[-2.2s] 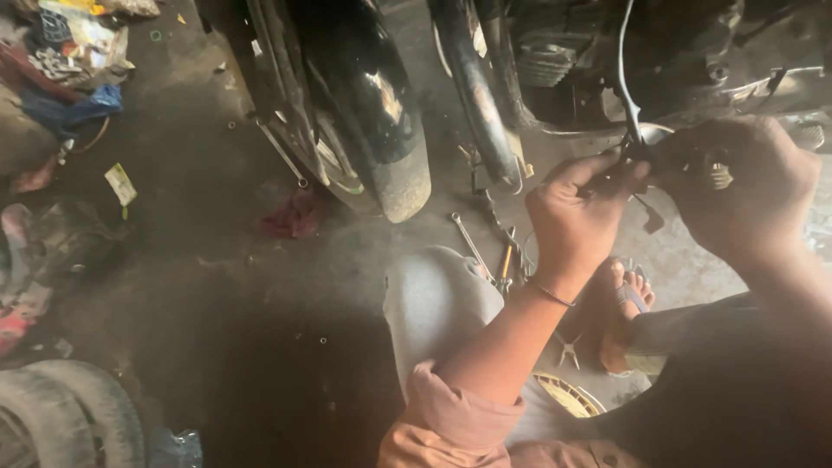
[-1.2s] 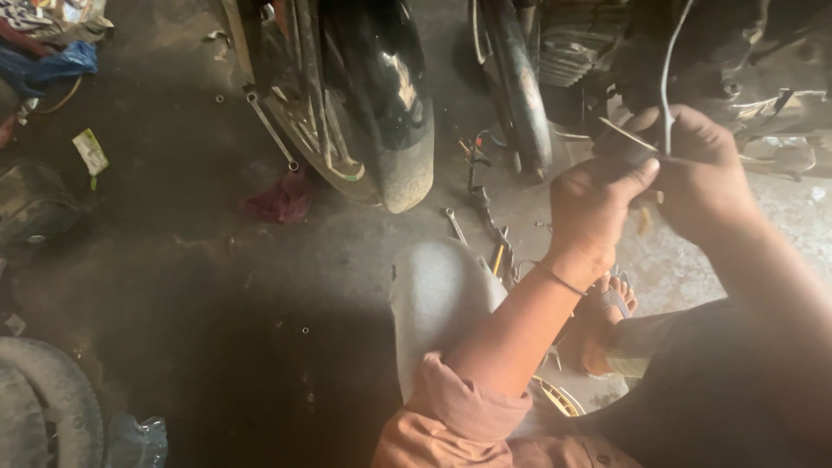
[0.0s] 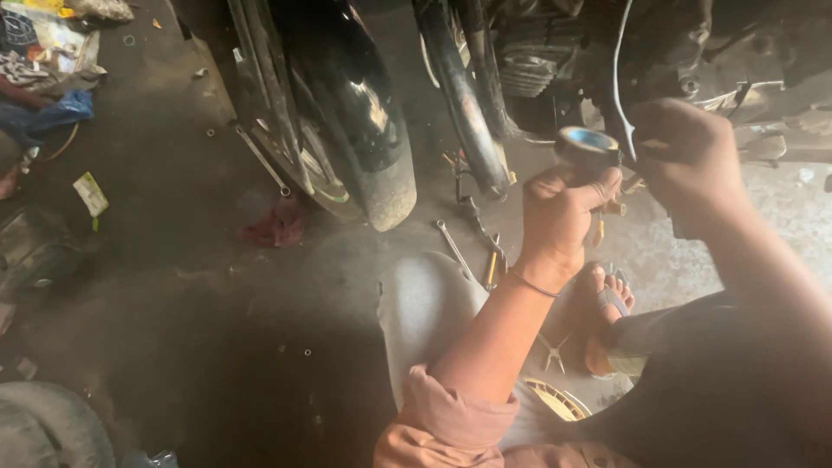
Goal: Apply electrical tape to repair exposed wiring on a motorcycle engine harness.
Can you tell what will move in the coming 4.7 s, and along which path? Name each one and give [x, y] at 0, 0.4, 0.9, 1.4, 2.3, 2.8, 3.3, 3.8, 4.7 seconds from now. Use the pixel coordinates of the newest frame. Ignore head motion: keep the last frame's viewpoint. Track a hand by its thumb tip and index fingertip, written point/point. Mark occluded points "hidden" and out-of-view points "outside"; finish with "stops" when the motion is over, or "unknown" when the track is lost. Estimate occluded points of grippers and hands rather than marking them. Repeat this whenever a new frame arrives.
black electrical tape roll: [588, 147] [597, 144] [654, 170] [644, 148] [658, 153] [644, 144] [638, 156] [562, 125] [620, 147]
wiring harness with connectors: [630, 153] [635, 134] [647, 138] [640, 133] [635, 140] [628, 138] [628, 136] [598, 135] [610, 141]
left hand: [614, 176]/[614, 168] [604, 175]/[624, 161] [618, 165]/[627, 163] [626, 166]/[630, 163] [629, 157]/[644, 168] [626, 157]/[626, 158] [626, 159]/[623, 154] [601, 152]/[595, 156] [607, 164]/[585, 170]
right hand: [629, 154]/[626, 124] [603, 181]/[622, 144] [673, 199]/[668, 169] [668, 146]/[669, 130] [673, 159]/[675, 129] [654, 162]/[664, 133] [659, 159]/[656, 134] [607, 133]/[616, 106] [651, 145]/[637, 132]

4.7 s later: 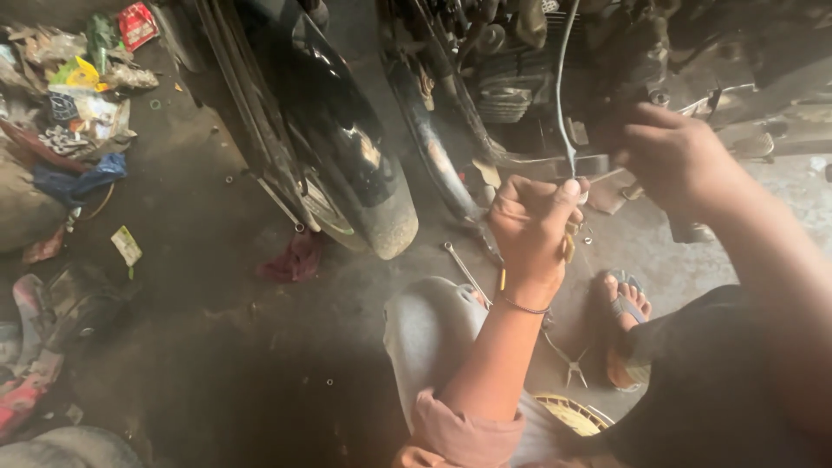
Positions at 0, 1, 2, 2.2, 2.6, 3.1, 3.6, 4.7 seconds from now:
black electrical tape roll: [589, 165] [534, 180] [531, 169] [539, 165] [608, 157] [532, 175] [648, 154] [592, 181]
wiring harness with connectors: [572, 164] [563, 116] [563, 179] [569, 174] [567, 170] [570, 177] [593, 172] [577, 161]
left hand: [572, 186]/[552, 193] [568, 187]/[520, 148] [568, 197]/[543, 158] [567, 206]/[549, 159] [560, 199]/[518, 149] [568, 206]/[550, 166] [584, 199]/[553, 146] [575, 215]/[567, 168]
right hand: [618, 161]/[603, 149] [537, 210]/[537, 184] [569, 165]/[559, 146] [569, 162]/[581, 117] [624, 180]/[605, 143] [565, 152]/[573, 105] [659, 175]/[641, 131] [609, 199]/[599, 166]

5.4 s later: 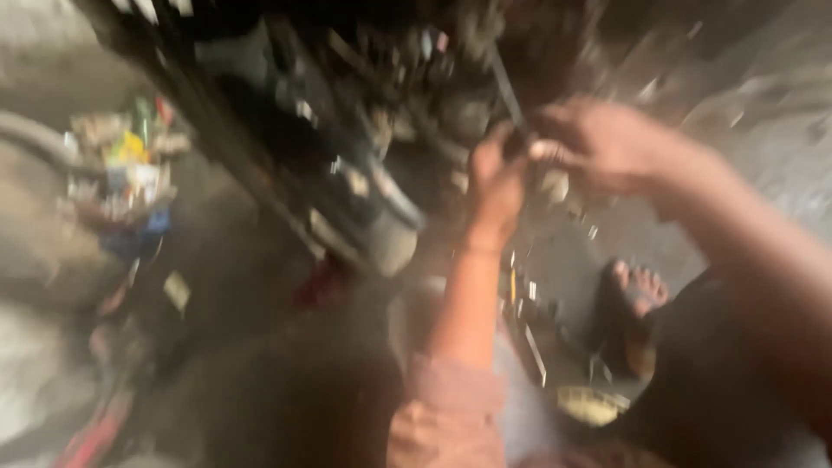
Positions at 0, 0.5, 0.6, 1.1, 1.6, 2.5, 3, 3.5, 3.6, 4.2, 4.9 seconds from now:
black electrical tape roll: [524, 142] [555, 154] [562, 156] [600, 171] [594, 178] [573, 221] [614, 182] [582, 189] [581, 189] [564, 187] [568, 201]
wiring harness with connectors: [519, 126] [485, 118] [516, 113] [476, 132] [518, 141] [529, 162] [524, 155] [532, 159] [527, 161] [531, 160] [537, 163]
left hand: [537, 146]/[538, 127] [500, 115]/[493, 112] [534, 118]/[524, 120] [486, 133]/[486, 123] [512, 131]/[514, 124] [555, 189]/[558, 188] [540, 184]/[557, 175] [541, 201]/[547, 191] [534, 200]/[538, 183] [532, 206]/[529, 194] [530, 202]/[533, 200]
right hand: [536, 155]/[532, 117] [585, 330]/[583, 321] [570, 373]/[566, 359] [604, 195]/[598, 183] [580, 212]/[586, 177] [577, 226]/[577, 236] [627, 163]/[616, 159] [598, 189]/[581, 175] [596, 194]/[583, 177] [562, 207]/[576, 184] [583, 191]/[579, 182]

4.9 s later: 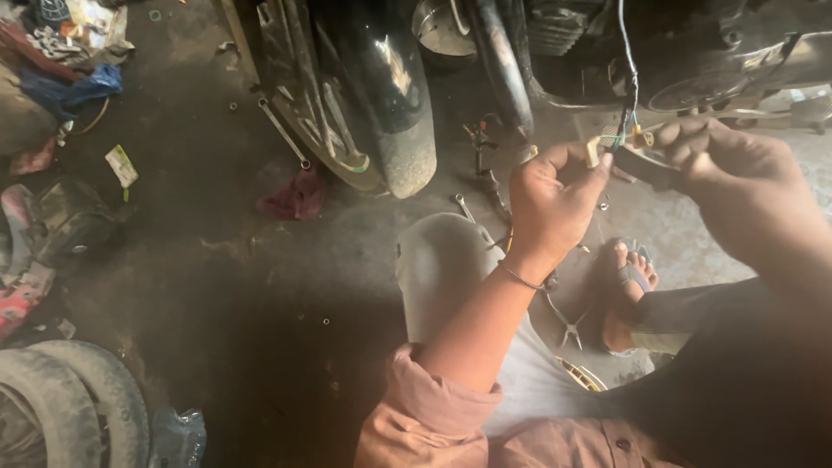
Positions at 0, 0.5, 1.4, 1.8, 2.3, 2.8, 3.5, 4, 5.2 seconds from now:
black electrical tape roll: [646, 166] [670, 158] [623, 139] [596, 139] [588, 138] [587, 148] [572, 153] [583, 159] [583, 182]
wiring harness with connectors: [630, 110] [610, 104] [623, 106] [625, 118] [634, 120] [602, 122] [614, 128] [615, 124] [622, 141]
left hand: [607, 158]/[608, 157] [591, 156]/[592, 143] [605, 156]/[606, 162] [613, 165]/[617, 157] [614, 182]/[609, 168] [591, 173]/[588, 167] [597, 180]/[595, 171] [585, 195]/[588, 177] [595, 193]/[596, 184]
right hand: [671, 157]/[665, 146] [683, 191]/[696, 162] [653, 156]/[652, 121] [618, 159]/[617, 123] [604, 197]/[618, 158] [584, 212]/[593, 206] [606, 152]/[585, 139] [584, 202]/[599, 152] [632, 191]/[636, 173]

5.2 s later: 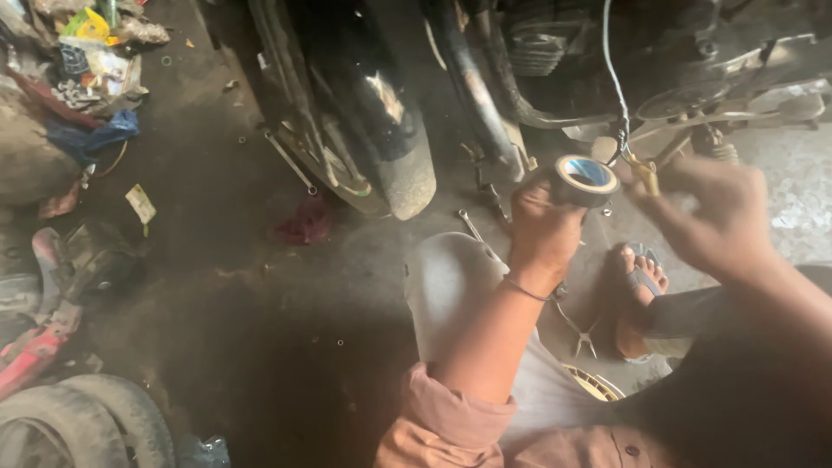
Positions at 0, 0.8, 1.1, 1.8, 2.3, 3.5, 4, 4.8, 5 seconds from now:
black electrical tape roll: [584, 181] [678, 195] [746, 137] [724, 177] [710, 202] [706, 198] [808, 138] [705, 202] [706, 201]
wiring harness with connectors: [623, 137] [658, 144] [676, 127] [705, 117] [712, 136] [678, 137] [669, 150] [674, 139] [645, 141]
left hand: [597, 191]/[597, 182] [649, 188]/[655, 169] [680, 162]/[688, 144] [752, 147]/[752, 126] [754, 169]/[766, 148] [725, 152]/[730, 142] [712, 162]/[707, 158] [721, 157]/[726, 145] [697, 162]/[709, 164]
right hand: [635, 189]/[639, 169] [692, 218]/[681, 182] [800, 124]/[777, 94] [706, 228]/[720, 203] [732, 216]/[704, 204] [687, 234]/[721, 195] [791, 218]/[771, 158] [688, 229]/[715, 197] [699, 224]/[739, 188]

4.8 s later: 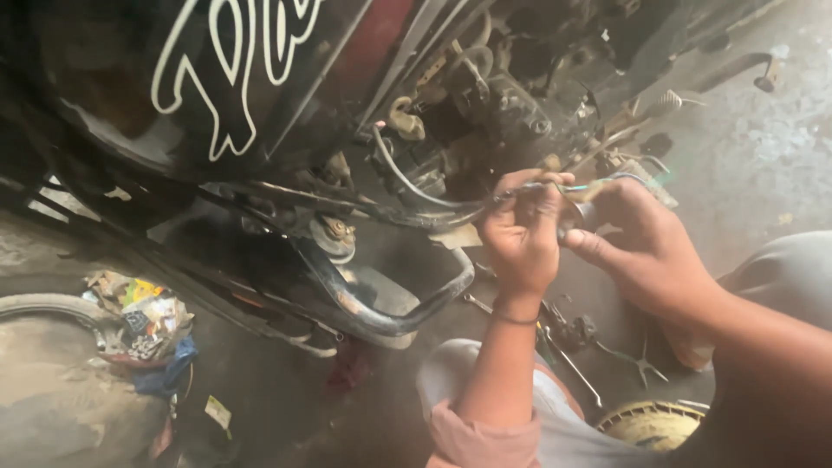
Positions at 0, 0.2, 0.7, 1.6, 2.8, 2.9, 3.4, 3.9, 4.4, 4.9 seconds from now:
black electrical tape roll: [575, 218] [570, 219] [582, 175] [571, 166] [573, 172] [572, 182] [545, 201] [558, 205] [563, 169] [554, 190]
wiring harness with connectors: [514, 192] [507, 194] [517, 207] [502, 207] [505, 223] [496, 221] [475, 209] [480, 211] [478, 217] [462, 216]
left hand: [553, 188]/[551, 177] [554, 189]/[564, 185] [558, 199]/[559, 201] [541, 196]/[544, 194] [571, 218]/[570, 204] [570, 204]/[560, 189] [525, 174]/[515, 174] [543, 182]/[534, 180] [547, 194]/[538, 191] [545, 189]/[533, 178]
right hand: [574, 246]/[581, 210] [576, 240]/[588, 197] [586, 201]/[608, 150] [591, 207]/[573, 157] [592, 186]/[574, 164] [582, 194]/[572, 191] [583, 214]/[596, 187] [566, 222]/[567, 197] [574, 219]/[564, 167] [586, 199]/[590, 182]

